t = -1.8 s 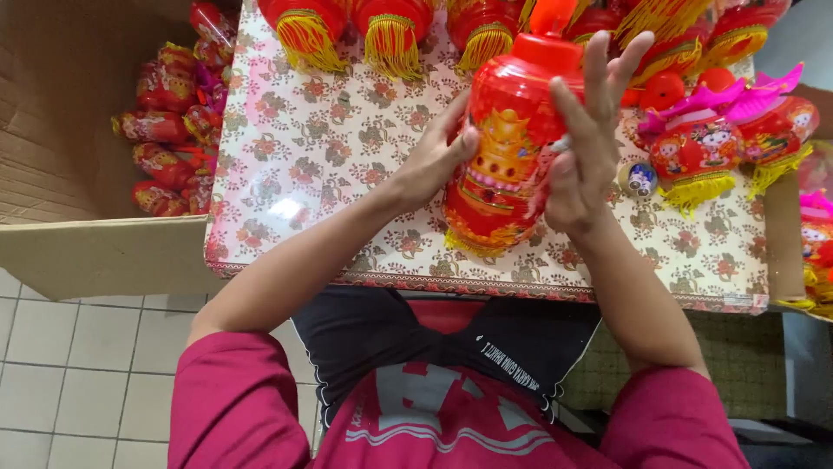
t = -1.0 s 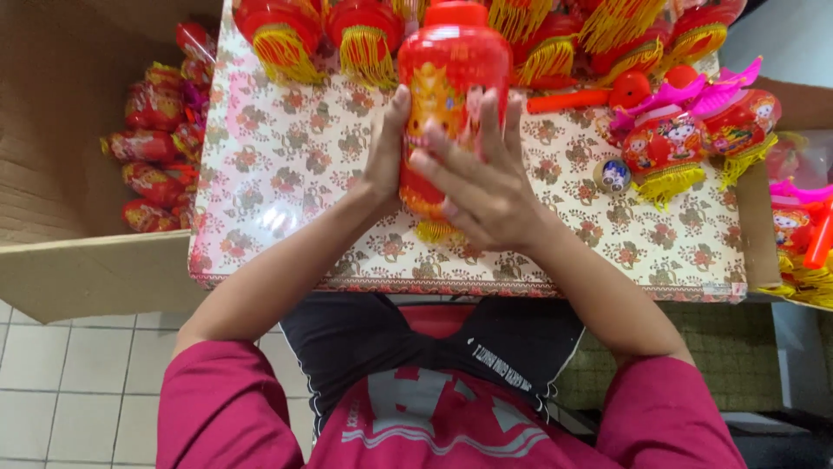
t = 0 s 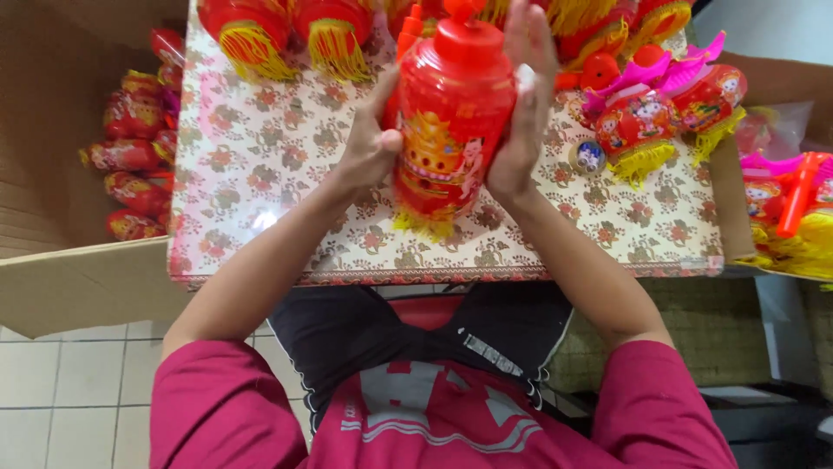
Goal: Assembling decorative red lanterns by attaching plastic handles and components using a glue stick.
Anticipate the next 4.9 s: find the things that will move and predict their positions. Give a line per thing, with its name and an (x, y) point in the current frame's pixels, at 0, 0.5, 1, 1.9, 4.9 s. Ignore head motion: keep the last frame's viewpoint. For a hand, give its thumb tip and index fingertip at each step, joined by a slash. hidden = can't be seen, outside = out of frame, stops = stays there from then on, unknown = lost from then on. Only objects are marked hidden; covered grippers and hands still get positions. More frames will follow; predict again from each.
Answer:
large red lantern with yellow tassel: (450, 124) (435, 101) (399, 87) (440, 102) hidden
left hand: (398, 139)/(429, 59) (436, 175)/(407, 59) (389, 129)/(395, 84) (432, 165)/(407, 61) (827, 203)/outside
right hand: (528, 87)/(534, 18) (507, 90)/(498, 22) (455, 131)/(461, 53) (516, 81)/(453, 93) unknown

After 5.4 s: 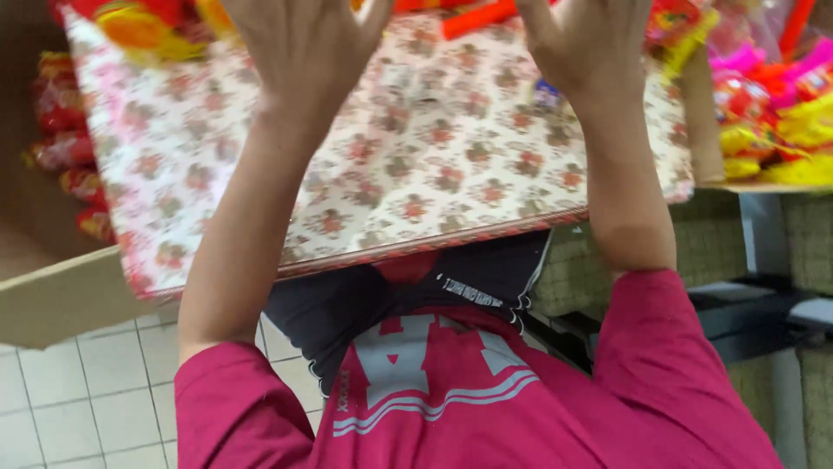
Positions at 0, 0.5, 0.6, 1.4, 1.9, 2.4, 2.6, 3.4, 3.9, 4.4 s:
large red lantern with yellow tassel: hidden hidden hidden outside outside (379, 58) (389, 63) (366, 155) (360, 181) (366, 189)
red plastic lantern handle tube: hidden hidden hidden hidden (355, 64) outside (300, 58) (321, 69) (332, 89) (342, 93)
red plastic handle cap with cord: hidden hidden hidden hidden hidden hidden (332, 37) (354, 47) (371, 76) (382, 88)

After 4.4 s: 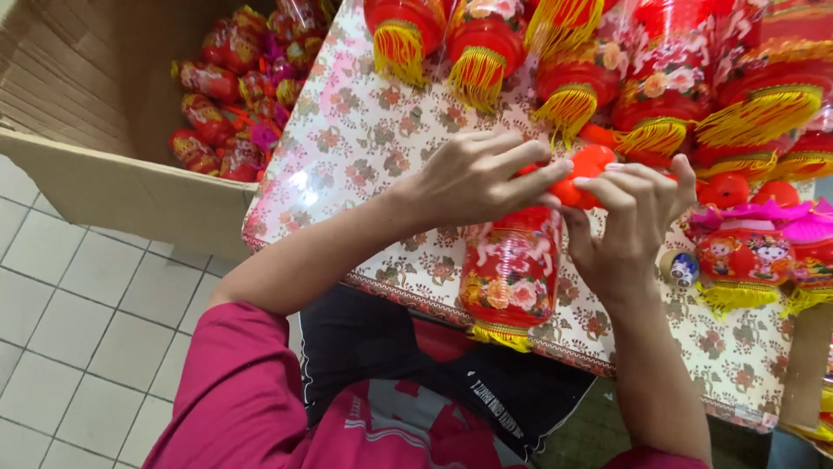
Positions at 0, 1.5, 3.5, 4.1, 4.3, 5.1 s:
large red lantern with yellow tassel: (512, 263) (529, 265) stops
red plastic lantern handle tube: (540, 176) (562, 190) (552, 181) (560, 191) (558, 186) (562, 198)
red plastic handle cap with cord: (579, 193) (600, 193) (617, 184) stops
blue and white battery: (686, 272) (686, 272) (686, 272) (700, 268) (679, 200) hidden
left hand: (562, 201)/(564, 164) (562, 196)/(559, 174) (557, 191)/(555, 168) (559, 201)/(569, 174) (562, 195)/(572, 159) (570, 211)/(579, 177)
right hand: (560, 196)/(585, 186) (571, 196)/(588, 185) (704, 275)/(708, 268) (693, 240)/(704, 246) (702, 215)/(711, 208) (581, 223)/(598, 206)

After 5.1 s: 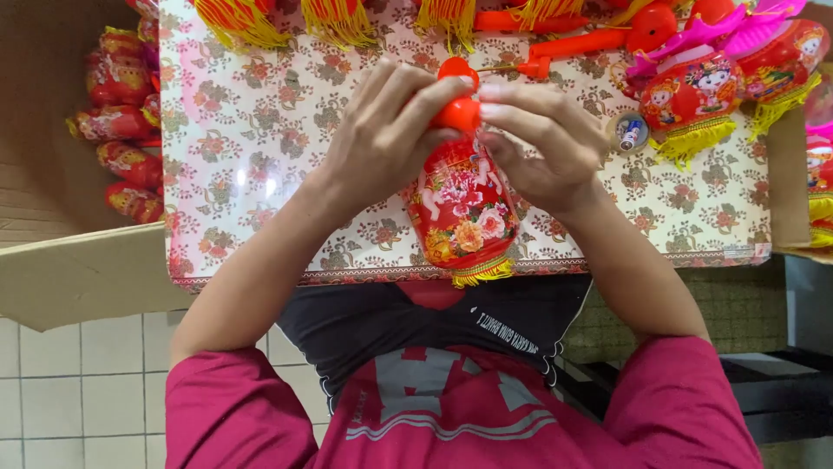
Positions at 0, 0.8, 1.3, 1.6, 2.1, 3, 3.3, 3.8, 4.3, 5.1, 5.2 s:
large red lantern with yellow tassel: (462, 206) (462, 206) (462, 206) (462, 206) (462, 206) (462, 206) (462, 206) (455, 177) (433, 152) (392, 147) (396, 155)
red plastic lantern handle tube: (450, 115) (438, 117) (436, 101) (418, 87) (420, 75) (447, 113) (400, 103) (399, 104) (386, 104) (403, 97) (404, 95)
red plastic handle cap with cord: (534, 68) (534, 68) (534, 68) (534, 68) (534, 68) (534, 68) (527, 70) (515, 75) (503, 79) (543, 47) (532, 53)
blue and white battery: (630, 133) (628, 120) (492, 120) (478, 92) (501, 72) (488, 113) (424, 95) (416, 102) (415, 102) (415, 101) (419, 96)
left hand: (465, 125)/(458, 83) (448, 121)/(447, 90) (448, 110)/(433, 72) (437, 90)/(420, 54) (442, 89)/(412, 34) (481, 139)/(467, 74) (430, 105)/(409, 108) (413, 96)/(441, 83) (398, 108)/(403, 87) (420, 101)/(412, 69) (430, 97)/(414, 62)
right hand: (479, 134)/(488, 108) (616, 129)/(620, 121) (510, 149)/(533, 115) (497, 111)/(525, 76) (517, 92)/(546, 55) (497, 123)/(505, 103) (465, 152)/(457, 67) (499, 57)/(476, 47) (517, 90)/(507, 91) (514, 58)/(522, 50) (508, 64)/(521, 45)

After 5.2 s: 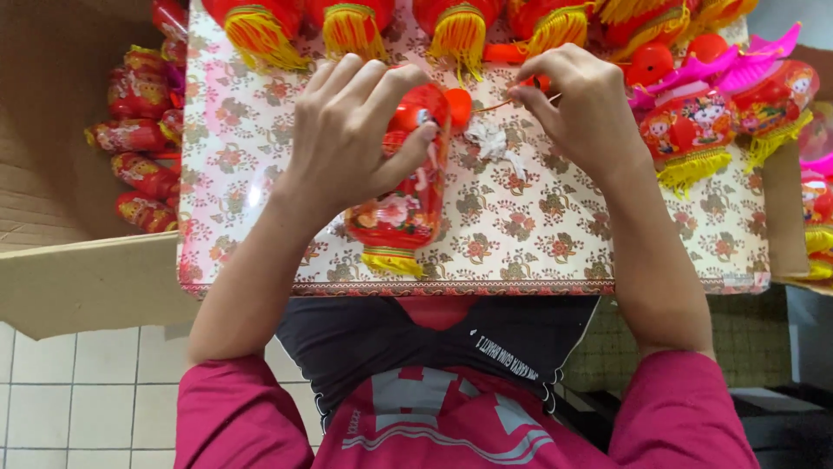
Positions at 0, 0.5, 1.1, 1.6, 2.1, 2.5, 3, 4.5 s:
large red lantern with yellow tassel: (401, 172) (408, 183) (418, 199) (425, 201) (429, 206) (437, 214) (438, 213) (442, 218)
red plastic lantern handle tube: (410, 117) (426, 143) (436, 152) (442, 154) (448, 151) (459, 144) (454, 147) (452, 147)
red plastic handle cap with cord: (531, 85) (487, 153) (474, 153) (475, 155) (492, 152) (506, 147) stops
left hand: (434, 120)/(421, 88) (466, 162)/(460, 133) (468, 178)/(448, 147) (457, 172)/(458, 132) (466, 161)/(479, 122) (455, 156)/(477, 111) (447, 144)/(482, 132) (469, 142)/(458, 122)
right hand: (509, 93)/(521, 77) (469, 177)/(488, 145) (465, 170)/(470, 145) (463, 175)/(471, 160) (476, 172)/(493, 138) (501, 166)/(511, 135) (501, 163)/(507, 134) (491, 159)/(502, 135)

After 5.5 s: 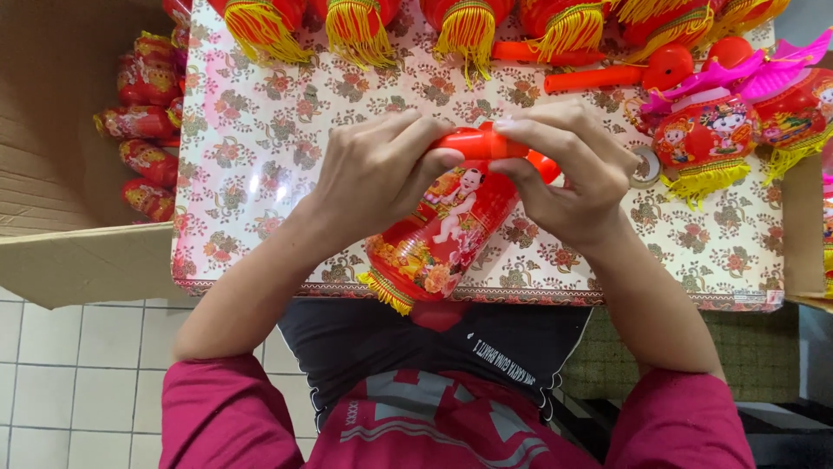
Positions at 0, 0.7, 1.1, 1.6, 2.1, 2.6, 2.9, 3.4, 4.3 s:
large red lantern with yellow tassel: (442, 221) (444, 221) (441, 223) (446, 227) (439, 228) (441, 232) (438, 228) (430, 214) (485, 106)
red plastic lantern handle tube: (456, 143) (468, 131) (454, 142) (449, 139) (453, 139) (446, 139) (450, 137) (442, 111) (337, 38)
red plastic handle cap with cord: (508, 141) (519, 132) (524, 140) (519, 141) (522, 144) (512, 144) (503, 140) (505, 96) hidden
left hand: (456, 158)/(446, 142) (453, 145)/(456, 110) (466, 171)/(448, 118) (457, 162)/(447, 119) (466, 166)/(449, 103) (459, 152)/(427, 128) (459, 155)/(447, 120) (440, 124)/(419, 117) (326, 56)/(353, 95)
right hand: (490, 161)/(505, 128) (498, 146)/(518, 114) (506, 157)/(521, 126) (497, 153)/(517, 132) (502, 159)/(521, 136) (489, 160)/(509, 132) (484, 145)/(495, 124) (512, 151)/(530, 69) (485, 138)/(565, 29)

